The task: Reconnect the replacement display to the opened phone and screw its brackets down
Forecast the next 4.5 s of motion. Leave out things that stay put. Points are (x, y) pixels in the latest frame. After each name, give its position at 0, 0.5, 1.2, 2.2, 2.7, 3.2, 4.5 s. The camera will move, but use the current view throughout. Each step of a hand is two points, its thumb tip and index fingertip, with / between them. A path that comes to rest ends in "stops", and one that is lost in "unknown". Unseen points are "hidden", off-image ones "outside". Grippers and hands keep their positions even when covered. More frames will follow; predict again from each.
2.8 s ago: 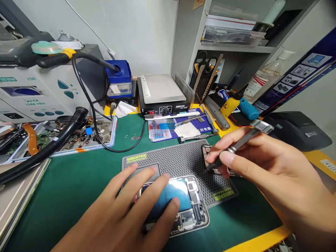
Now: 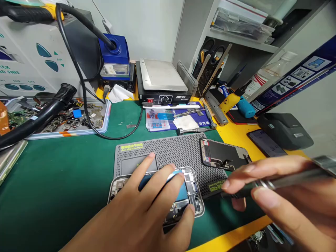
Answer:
gray metal precision screwdriver: hidden (273, 195) (254, 200) hidden hidden hidden (260, 212)
left hand: outside/(191, 209) (166, 225)/(187, 203) (161, 230)/(186, 207) (165, 231)/(186, 210) (166, 228)/(183, 211) (165, 227)/(185, 211) (162, 227)/(186, 213)

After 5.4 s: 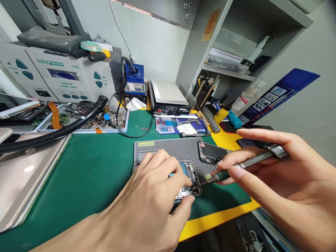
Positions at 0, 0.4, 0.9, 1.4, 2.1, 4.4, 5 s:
opened phone body with blue battery: (167, 180) (167, 181) (167, 180) (167, 181) (167, 179) (177, 185) (172, 183)
gray metal precision screwdriver: (244, 165) (245, 168) (245, 169) (239, 174) (239, 168) hidden (222, 171)
left hand: (188, 190)/(191, 189) (186, 187)/(190, 199) (187, 188)/(191, 196) (174, 204)/(190, 193) (178, 198)/(192, 190) (180, 198)/(200, 193) (176, 196)/(196, 191)
right hand: (231, 165)/(239, 133) (229, 172)/(238, 138) (232, 170)/(243, 136) (225, 182)/(229, 144) (228, 176)/(232, 142) unknown

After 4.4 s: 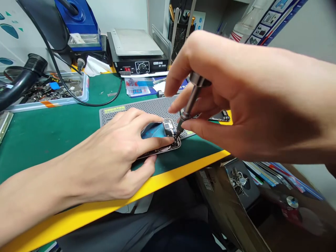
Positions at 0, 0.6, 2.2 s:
gray metal precision screwdriver: hidden (186, 104) (191, 111)

